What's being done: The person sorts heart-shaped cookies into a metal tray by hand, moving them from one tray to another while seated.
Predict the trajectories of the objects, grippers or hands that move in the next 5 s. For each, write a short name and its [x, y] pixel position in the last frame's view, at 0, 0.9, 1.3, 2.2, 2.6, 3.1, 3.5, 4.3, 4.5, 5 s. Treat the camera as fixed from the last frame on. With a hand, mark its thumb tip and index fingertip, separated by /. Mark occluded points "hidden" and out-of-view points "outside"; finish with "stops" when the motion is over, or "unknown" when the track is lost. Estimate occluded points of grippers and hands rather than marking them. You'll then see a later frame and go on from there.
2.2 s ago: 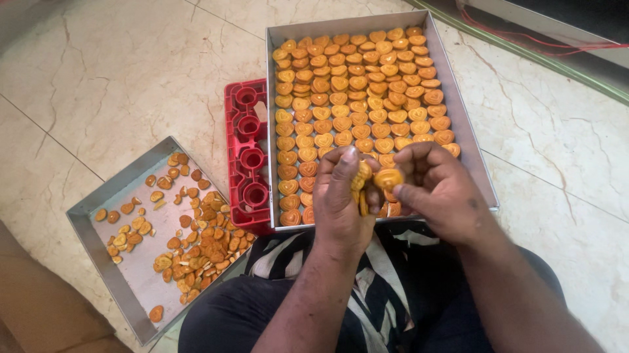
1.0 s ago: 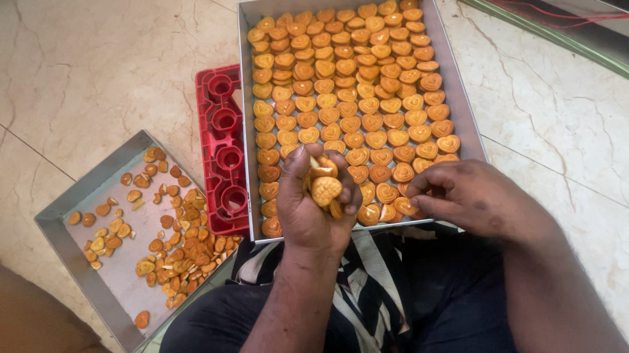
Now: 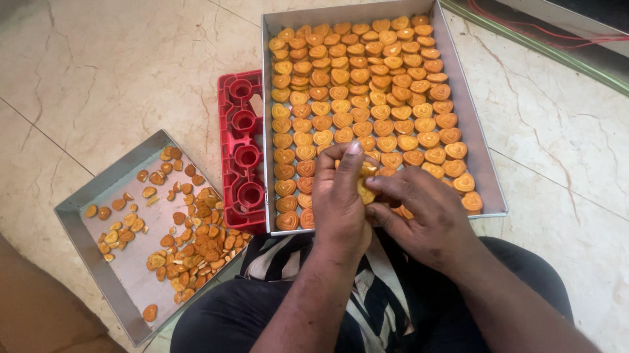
handful of heart-shaped cookies: [366, 183] [362, 185] [363, 185] [383, 184] [381, 176] [368, 176] [367, 184] [374, 186] [371, 187] [362, 182]
heart-shaped cookie: [368, 188] [440, 208] [441, 209] hidden hidden hidden [441, 206] [441, 206] [441, 206] hidden
heart-shaped cookie: hidden hidden hidden [388, 189] [391, 178] [394, 166] [459, 137] [465, 205] [463, 204] [469, 208]
left hand: [350, 149]/[351, 149] [350, 147]/[352, 149] [349, 147]/[353, 149] [377, 150]/[381, 156] [406, 158]/[391, 153] [378, 147]/[379, 152] [361, 146]/[365, 149] [368, 151]/[372, 154] [367, 149]/[370, 153] [345, 144]/[355, 145]
right hand: [368, 211]/[371, 182] [441, 206]/[439, 194] [437, 205]/[436, 193] [394, 198]/[399, 182] [402, 173]/[391, 168] [405, 171]/[400, 160] [470, 144]/[461, 137] [464, 204]/[458, 191] [465, 202]/[458, 189] [366, 227]/[372, 197]

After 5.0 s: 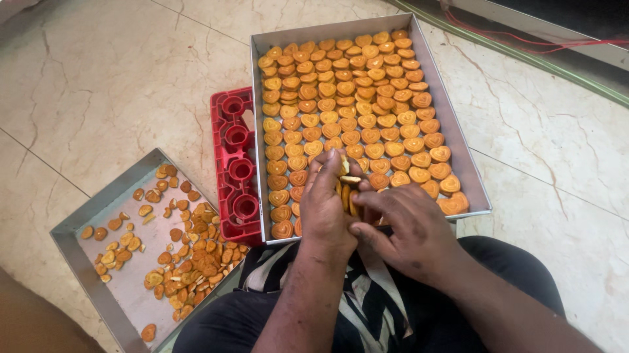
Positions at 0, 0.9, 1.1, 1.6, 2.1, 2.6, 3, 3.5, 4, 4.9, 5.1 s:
handful of heart-shaped cookies: [348, 187] [343, 184] [345, 183] [330, 178] [236, 174] [235, 166] [231, 169] [275, 168] [280, 166] [281, 171] [226, 175]
heart-shaped cookie: hidden [368, 193] [357, 189] [364, 187] [328, 188] [281, 201] [280, 204] hidden hidden hidden hidden
left hand: [330, 152]/[340, 153] [323, 154]/[335, 153] [319, 153]/[333, 154] [307, 149]/[315, 152] [216, 148]/[222, 145] [213, 142]/[222, 140] [197, 150]/[224, 143] [284, 150]/[290, 154] [255, 147]/[279, 143] [278, 153]/[290, 144] [206, 141]/[217, 145]
right hand: [354, 230]/[358, 201] [377, 197]/[383, 183] [371, 196]/[379, 177] [366, 199]/[364, 181] [334, 191]/[338, 178] [287, 202]/[290, 192] [287, 201]/[287, 192] [296, 172]/[301, 147] [304, 169]/[306, 156] [305, 166]/[300, 155] [303, 174]/[302, 167]

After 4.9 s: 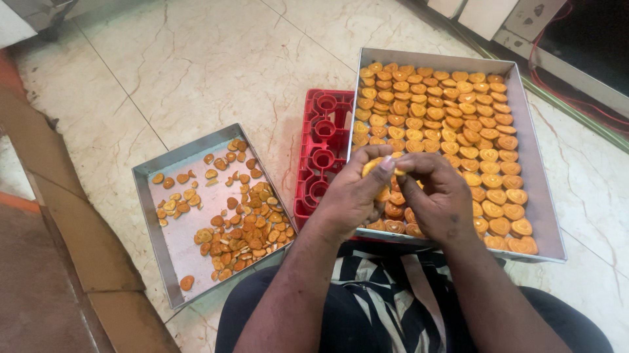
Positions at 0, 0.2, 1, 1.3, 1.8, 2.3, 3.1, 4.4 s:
handful of heart-shaped cookies: [379, 176] [324, 166] [322, 168] [331, 166] [329, 165] [322, 161] [330, 164] [387, 186]
heart-shaped cookie: [399, 170] [380, 180] [375, 193] hidden hidden hidden hidden hidden
heart-shaped cookie: hidden hidden hidden hidden [372, 197] [412, 176] [397, 198] hidden
left hand: [388, 158]/[391, 154] [321, 131]/[323, 138] [297, 135]/[321, 138] [307, 137]/[333, 142] [308, 137]/[327, 143] [307, 135]/[320, 139] [319, 137]/[327, 142] [381, 157]/[388, 169]
right hand: [401, 177]/[401, 166] [390, 184]/[388, 178] [377, 207]/[381, 201] [372, 214]/[371, 198] [371, 205]/[372, 181] [413, 182]/[418, 176] [402, 212]/[396, 197] [448, 184]/[447, 180]

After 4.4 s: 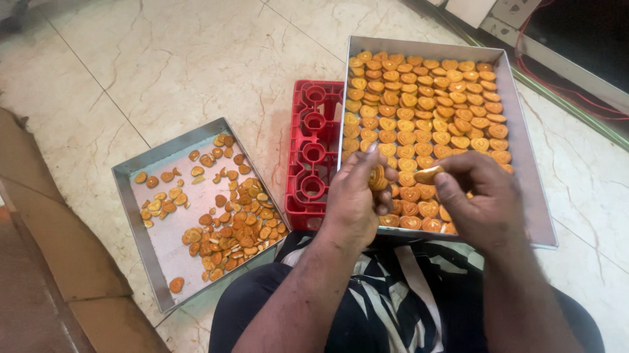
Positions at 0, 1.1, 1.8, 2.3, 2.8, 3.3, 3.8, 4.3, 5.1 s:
handful of heart-shaped cookies: [377, 178] [376, 177] [384, 184] [390, 190] [381, 183] [383, 180] hidden hidden hidden
heart-shaped cookie: [429, 175] [411, 184] hidden hidden hidden hidden hidden hidden hidden
heart-shaped cookie: hidden [375, 173] [416, 198] [436, 210] [434, 212] [432, 212] hidden hidden hidden
heart-shaped cookie: hidden hidden hidden [390, 190] [381, 182] [384, 179] [405, 197] [469, 201] [451, 215]
left hand: [371, 150]/[378, 161] [343, 143]/[380, 151] [406, 166]/[402, 168] [373, 147]/[393, 159] [355, 141]/[381, 152] [348, 143]/[383, 151] [384, 156]/[411, 158] [388, 192]/[387, 161] [374, 158]/[381, 157]
right hand: [439, 175]/[438, 171] [413, 197]/[420, 190] [410, 208]/[413, 189] [444, 206]/[440, 198] [440, 207]/[442, 201] [439, 208]/[440, 200] [405, 206]/[407, 189] [472, 204]/[474, 195] [452, 214]/[454, 206]

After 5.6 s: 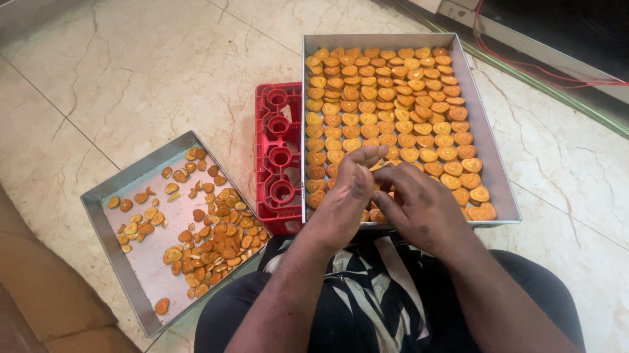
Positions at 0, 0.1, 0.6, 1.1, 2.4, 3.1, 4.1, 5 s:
heart-shaped cookie: [379, 181] [387, 183] [431, 183] [431, 186] hidden hidden hidden hidden
left hand: [356, 171]/[375, 149] [367, 178]/[383, 151] [364, 162]/[372, 157] [369, 162]/[372, 158] [225, 235]/[214, 215] [186, 223]/[167, 222] [195, 153]/[178, 145] [201, 151]/[186, 135]
right hand: [373, 195]/[376, 178] [387, 194]/[385, 179] [438, 195]/[440, 189] [433, 197]/[435, 192] [359, 205]/[366, 195] [369, 208]/[378, 197] [412, 224]/[414, 211] [400, 225]/[406, 222]

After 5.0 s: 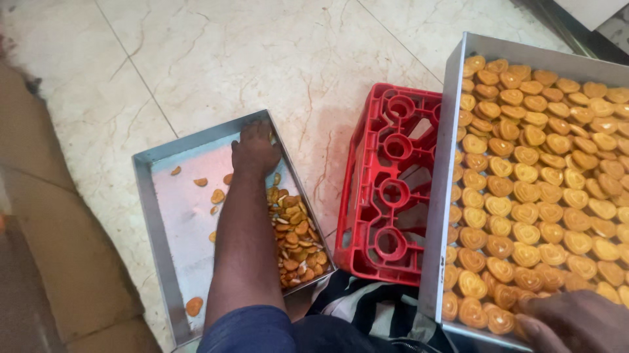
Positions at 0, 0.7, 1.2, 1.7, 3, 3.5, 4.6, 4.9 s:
handful of heart-shaped cookies: hidden [280, 216] [239, 210] [462, 208] outside outside outside outside
left hand: [280, 144]/[266, 121] [291, 220]/[279, 215] [224, 191]/[232, 192] [491, 188]/[467, 185] outside outside outside outside
right hand: [525, 321]/[526, 314] [538, 325]/[539, 313] [558, 348]/[560, 331] outside/[599, 326] outside outside outside outside

